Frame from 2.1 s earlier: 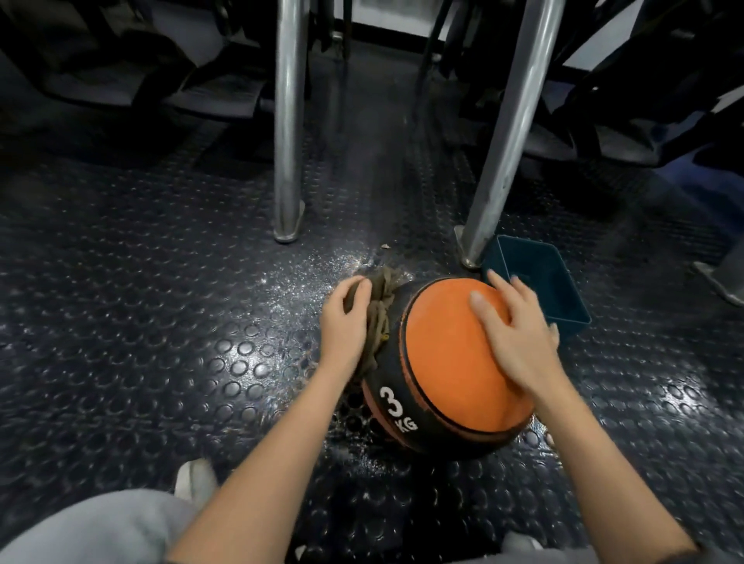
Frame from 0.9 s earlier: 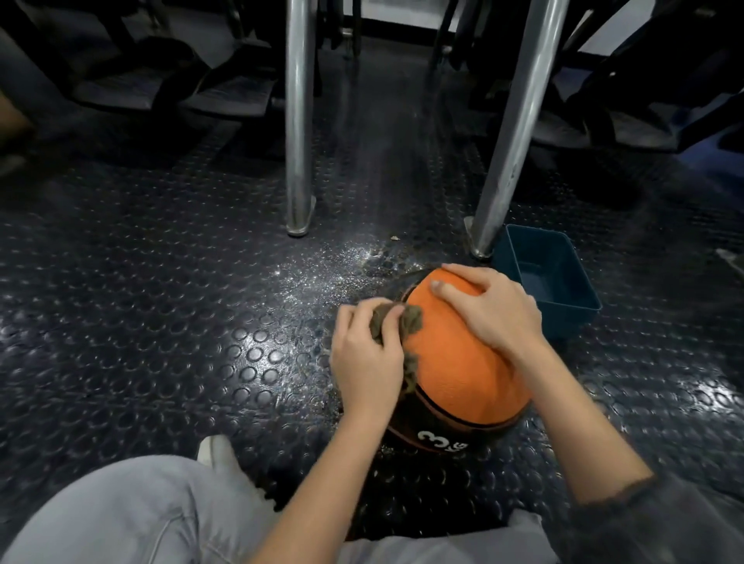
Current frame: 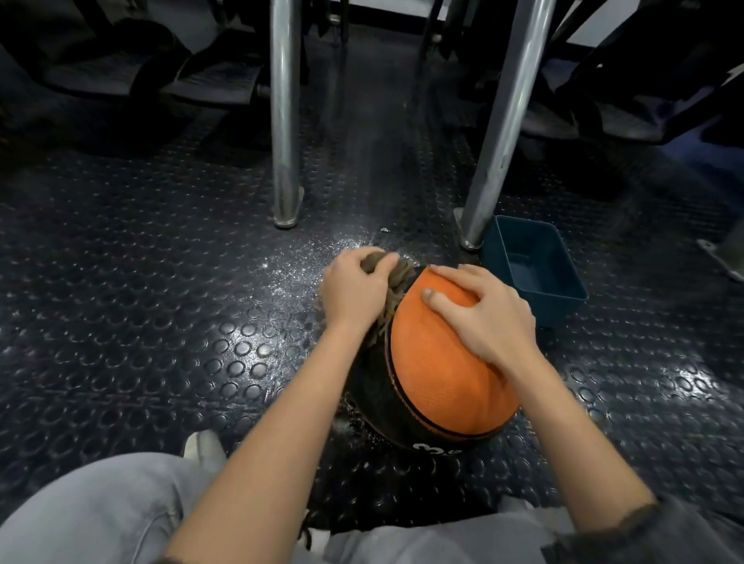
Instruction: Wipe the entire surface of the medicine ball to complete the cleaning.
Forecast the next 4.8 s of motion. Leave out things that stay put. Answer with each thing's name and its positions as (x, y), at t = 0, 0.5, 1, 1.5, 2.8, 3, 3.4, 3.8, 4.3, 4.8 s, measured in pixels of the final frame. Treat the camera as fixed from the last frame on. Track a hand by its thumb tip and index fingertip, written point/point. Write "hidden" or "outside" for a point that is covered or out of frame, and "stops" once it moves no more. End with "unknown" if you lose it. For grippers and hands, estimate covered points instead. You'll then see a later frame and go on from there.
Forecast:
orange and black medicine ball: (434, 361) (438, 360) (438, 361) (432, 367) (413, 358) (414, 356) (414, 350) (407, 349) (402, 353) (417, 340)
olive-brown cleaning rag: (388, 285) (377, 342) (388, 343) (355, 322) (339, 309) (350, 310) (342, 315) (330, 308) (324, 311) (368, 325)
left hand: (392, 246)/(387, 250) (389, 304)/(391, 299) (397, 308)/(404, 304) (364, 282)/(370, 279) (345, 276)/(351, 272) (354, 274)/(359, 267) (342, 281)/(346, 274) (337, 269)/(336, 268) (327, 275)/(327, 277) (366, 285)/(361, 278)
right hand: (424, 283)/(428, 260) (415, 286)/(418, 261) (420, 286)/(423, 261) (422, 303)/(425, 272) (380, 284)/(385, 261) (378, 279)/(384, 258) (393, 268)/(396, 251) (385, 255)/(376, 250) (373, 260)/(366, 254) (390, 246)/(386, 245)

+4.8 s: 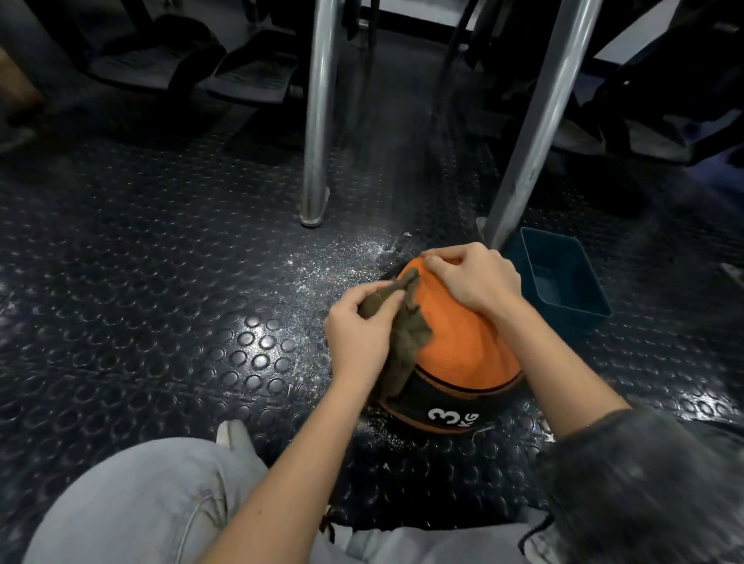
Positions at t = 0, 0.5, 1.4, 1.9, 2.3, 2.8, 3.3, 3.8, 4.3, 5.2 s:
orange and black medicine ball: (445, 345) (449, 338) (450, 345) (446, 341) (439, 343) (451, 339) (459, 343) (456, 347) (449, 336) (459, 337)
olive-brown cleaning rag: (401, 328) (413, 310) (389, 283) (433, 365) (393, 309) (415, 324) (446, 346) (401, 294) (431, 349) (373, 324)
left hand: (400, 289)/(397, 281) (402, 290)/(400, 283) (382, 259)/(382, 257) (417, 337)/(412, 327) (386, 276)/(386, 271) (410, 286)/(403, 278) (444, 329)/(441, 309) (406, 258)/(398, 252) (410, 342)/(396, 333) (359, 305)/(363, 301)
right hand: (425, 252)/(419, 250) (448, 241)/(447, 242) (445, 254)/(464, 245) (410, 252)/(429, 244) (398, 258)/(416, 244) (414, 253)/(428, 243) (428, 258)/(436, 249) (434, 261)/(443, 249) (419, 244)/(437, 243) (445, 245)/(453, 246)

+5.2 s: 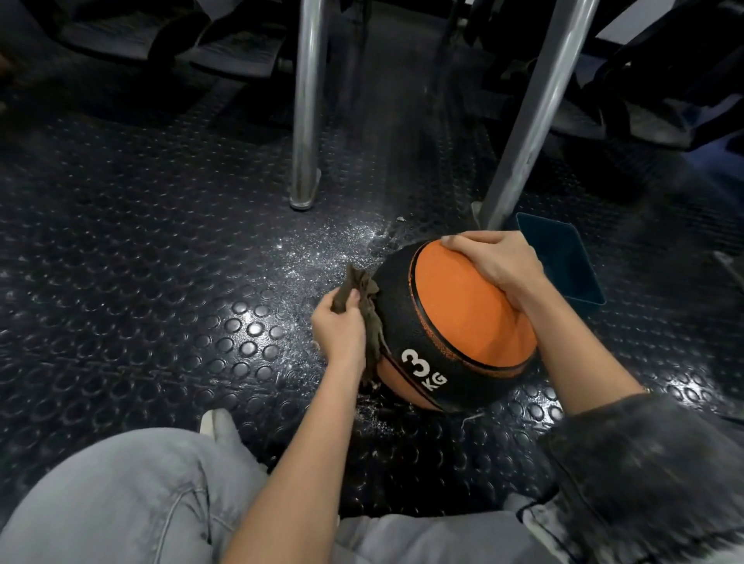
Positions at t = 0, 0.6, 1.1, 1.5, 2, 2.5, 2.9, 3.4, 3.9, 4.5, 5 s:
orange and black medicine ball: (451, 326) (440, 324) (441, 324) (430, 322) (431, 326) (424, 320) (417, 309) (422, 305) (416, 303) (431, 308) (432, 306)
olive-brown cleaning rag: (364, 312) (407, 357) (351, 273) (386, 235) (414, 279) (487, 293) (517, 302) (519, 303) (502, 319) (521, 303) (505, 338)
left hand: (350, 291)/(353, 287) (381, 337)/(379, 325) (337, 262)/(334, 259) (369, 210)/(375, 201) (429, 251)/(417, 242) (474, 237)/(454, 230) (474, 238)/(439, 215) (468, 240)/(443, 214) (446, 230)/(424, 208) (495, 255)/(470, 223) (501, 249)/(477, 222)
right hand: (439, 230)/(447, 231) (416, 228)/(432, 225) (420, 234)/(429, 225) (463, 183)/(437, 194) (398, 293)/(423, 241) (491, 308)/(495, 297) (506, 332)/(500, 285) (508, 307)/(500, 288) (492, 328)/(485, 311) (526, 306)/(520, 299) (489, 350)/(497, 329)

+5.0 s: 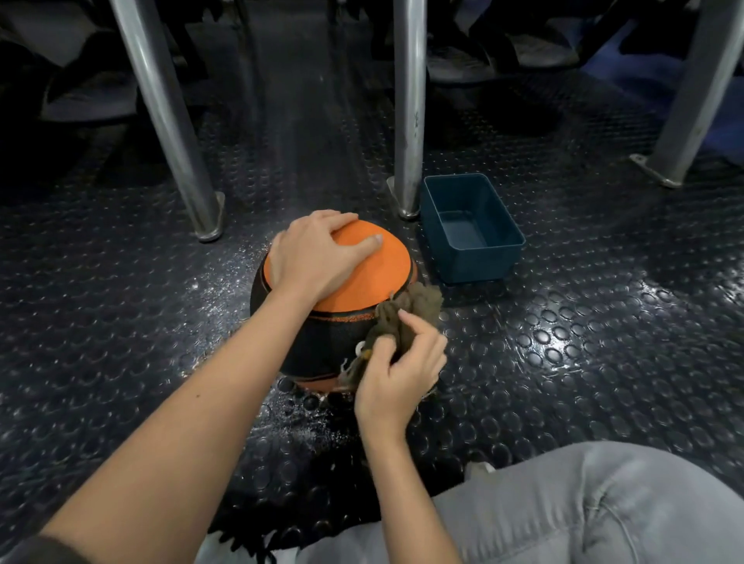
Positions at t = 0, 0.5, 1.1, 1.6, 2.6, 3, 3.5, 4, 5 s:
orange and black medicine ball: (335, 307) (329, 308) (356, 299) (335, 308) (329, 307) (341, 307) (331, 309) (336, 304) (334, 297)
olive-brown cleaning rag: (401, 320) (419, 269) (373, 350) (435, 286) (404, 294) (419, 302) (427, 284) (431, 283) (422, 305)
left hand: (380, 229)/(356, 208) (368, 224)/(346, 207) (414, 222)/(386, 203) (372, 225)/(348, 207) (366, 226)/(337, 207) (386, 227)/(356, 207) (359, 335)/(372, 238) (372, 310)/(384, 232) (365, 281)/(367, 218)
right hand: (386, 338)/(393, 313) (426, 277)/(416, 271) (355, 375)/(358, 355) (441, 287)/(450, 264) (405, 272)/(402, 267) (422, 284)/(421, 278) (431, 264)/(430, 260) (438, 262)/(435, 262) (426, 286)/(425, 289)

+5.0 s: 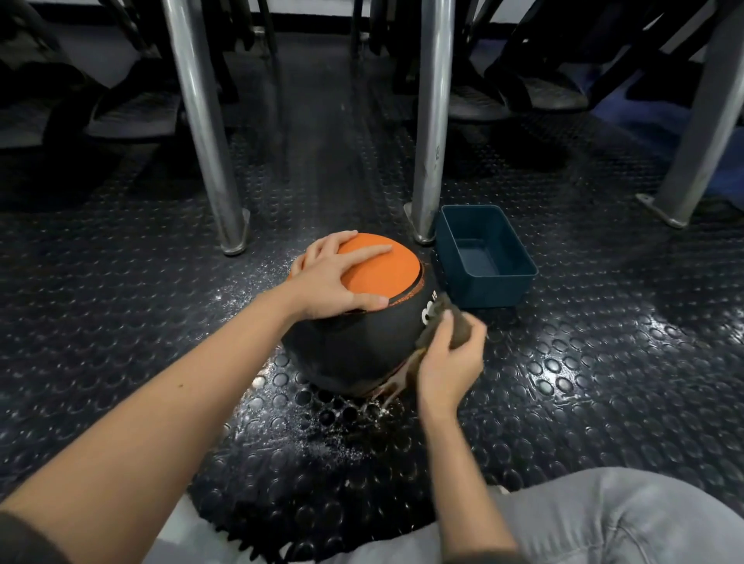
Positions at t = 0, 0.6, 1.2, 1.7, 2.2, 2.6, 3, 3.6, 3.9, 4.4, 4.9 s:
orange and black medicine ball: (362, 315) (365, 323) (353, 342) (341, 344) (334, 350) (347, 354) (353, 359) (329, 363) (325, 365) stops
olive-brown cleaning rag: (443, 327) (449, 288) (434, 342) (416, 353) (423, 308) (406, 335) (403, 347) (408, 310) (392, 300) (367, 304) (358, 321)
left hand: (392, 301)/(397, 244) (390, 321)/(403, 267) (408, 276)/(379, 254) (384, 283)/(367, 261) (350, 296)/(346, 265) (368, 286)/(357, 262) (377, 295)/(365, 270) (329, 299)/(315, 271) (326, 307)/(312, 275) (325, 317)/(312, 287) (328, 312)/(319, 286)
right hand: (447, 310)/(446, 312) (449, 273)/(447, 275) (441, 317)/(442, 317) (416, 328)/(416, 331) (423, 291)/(418, 293) (400, 314)/(400, 313) (391, 333)/(391, 327) (403, 295)/(404, 297) (386, 284)/(385, 288) (361, 287)/(362, 285) (345, 307)/(345, 303)

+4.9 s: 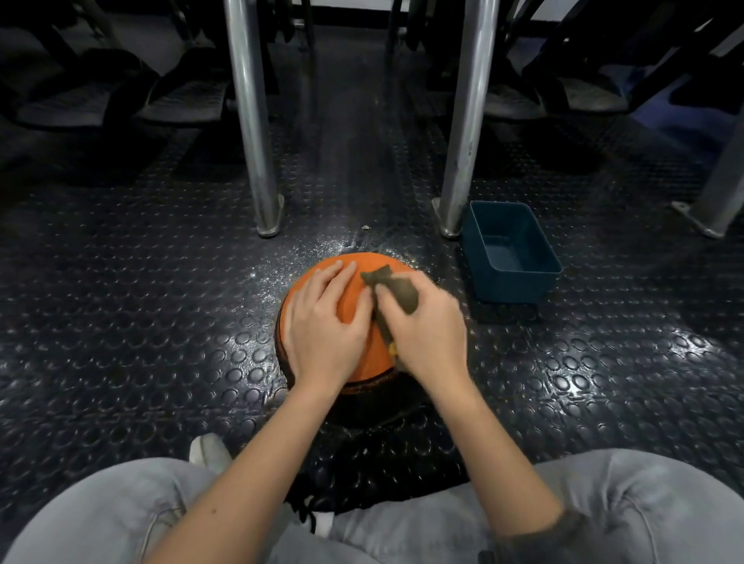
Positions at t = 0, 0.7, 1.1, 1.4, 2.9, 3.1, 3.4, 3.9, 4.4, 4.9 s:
orange and black medicine ball: (359, 340) (360, 342) (348, 346) (364, 344) (369, 343) (375, 344) (380, 346) (361, 346) (372, 347) (385, 345)
olive-brown cleaning rag: (392, 297) (433, 290) (385, 274) (428, 278) (408, 268) (423, 270) (456, 295) (442, 295) (466, 321) (468, 297)
left hand: (365, 286)/(356, 264) (360, 294)/(353, 270) (348, 278)/(330, 259) (375, 275)/(360, 254) (398, 294)/(386, 270) (410, 298)/(401, 273) (424, 309)/(420, 279) (383, 312)/(381, 282) (414, 314)/(412, 284) (443, 311)/(438, 282)
right hand: (381, 283)/(380, 280) (428, 273)/(427, 273) (375, 258)/(373, 261) (422, 256)/(418, 261) (387, 246)/(392, 261) (403, 250)/(411, 264) (430, 271)/(432, 279) (419, 281)/(422, 282) (435, 286)/(438, 289) (457, 272)/(456, 272)

